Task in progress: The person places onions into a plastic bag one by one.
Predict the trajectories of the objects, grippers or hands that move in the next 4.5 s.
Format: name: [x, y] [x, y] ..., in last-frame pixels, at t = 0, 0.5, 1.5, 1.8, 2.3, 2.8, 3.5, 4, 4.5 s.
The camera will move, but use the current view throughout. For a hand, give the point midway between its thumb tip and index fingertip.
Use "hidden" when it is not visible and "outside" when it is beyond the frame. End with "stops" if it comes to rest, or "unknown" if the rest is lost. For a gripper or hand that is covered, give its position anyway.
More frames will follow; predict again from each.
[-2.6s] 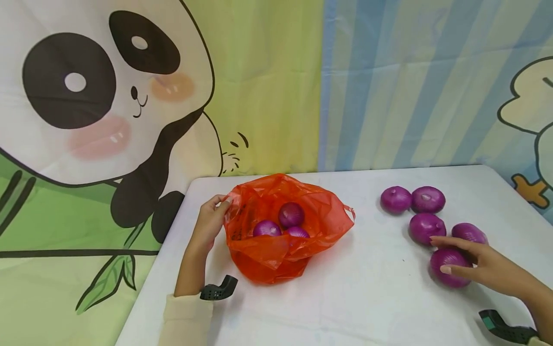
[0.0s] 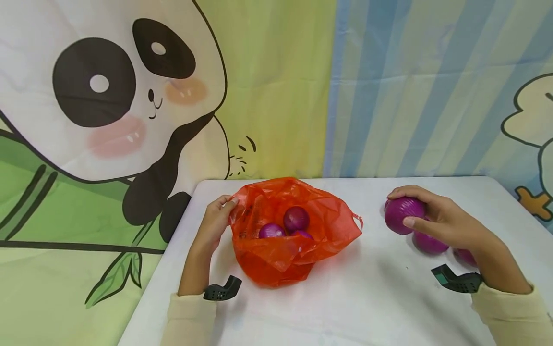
large purple onion: [404, 214] [383, 204] [316, 193] [303, 196] [288, 207] [289, 215] [264, 215] stops
right hand: [396, 212] [375, 202] [305, 191] [290, 197] [273, 209] [275, 210] [282, 212] [296, 211] [311, 211]

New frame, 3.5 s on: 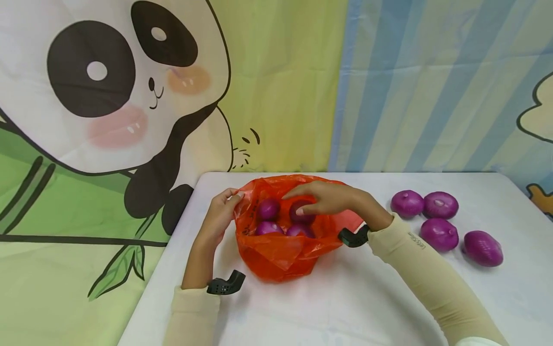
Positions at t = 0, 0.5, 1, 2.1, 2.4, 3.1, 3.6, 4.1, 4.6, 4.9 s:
purple onion: [439, 235] [439, 235] [439, 235] [439, 235] [439, 235] [439, 235] [439, 235] [439, 235] [439, 235] [450, 235]
right hand: [288, 209] [303, 208] [318, 208] [359, 214] [368, 219] [397, 221] [425, 214] [445, 217] [431, 228] [427, 230]

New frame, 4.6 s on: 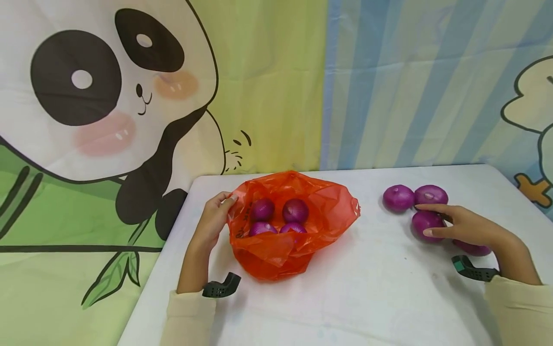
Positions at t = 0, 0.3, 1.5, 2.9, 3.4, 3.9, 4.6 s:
purple onion: [428, 226] [427, 224] [423, 222] [413, 219] [412, 219] [414, 214] [401, 202]
right hand: [421, 222] [418, 223] [413, 222] [408, 221] [407, 221] [407, 215] [397, 201]

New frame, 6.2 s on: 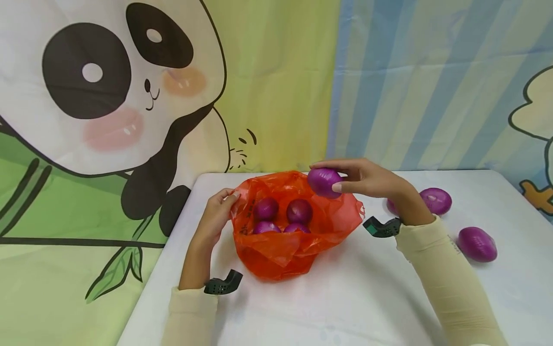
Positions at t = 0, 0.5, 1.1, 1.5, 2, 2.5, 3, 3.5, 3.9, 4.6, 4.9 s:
purple onion: [324, 182] [301, 191] [293, 210] [278, 217] stops
purple onion: [392, 206] [392, 206] [392, 206] [392, 206] [392, 206] [392, 206] [392, 206] [392, 206] [392, 206] [392, 206] [409, 195]
right hand: [322, 179] [296, 189] [285, 205] [288, 206] [295, 203] [313, 193] [350, 187] [368, 186] [383, 183] [403, 181] [394, 188]

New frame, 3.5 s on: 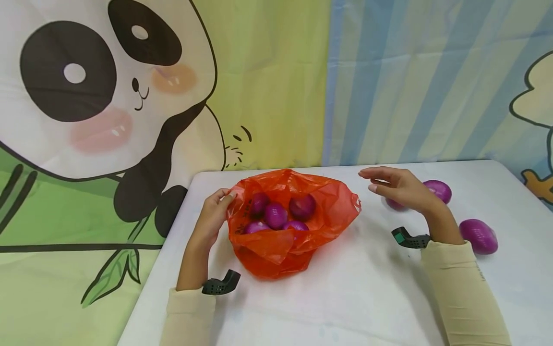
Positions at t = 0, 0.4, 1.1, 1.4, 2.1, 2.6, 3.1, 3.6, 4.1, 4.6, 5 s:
purple onion: [396, 203] [396, 203] [396, 203] [402, 196] [395, 196] [393, 190] [391, 183] [381, 182] [367, 180] [342, 184] [316, 191]
right hand: [365, 181] [381, 177] [402, 175] [393, 183] [387, 191] [385, 186] [384, 177] [377, 175] [364, 174] [342, 180] [314, 190]

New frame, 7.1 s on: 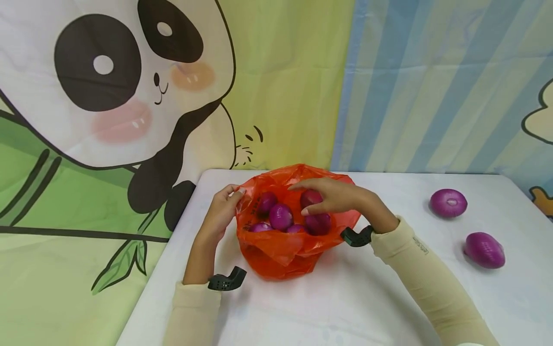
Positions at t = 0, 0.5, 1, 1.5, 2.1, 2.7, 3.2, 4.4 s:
right hand: [294, 203] [308, 208] [330, 211] [356, 225] [385, 233] [416, 234] [468, 223] [479, 242]

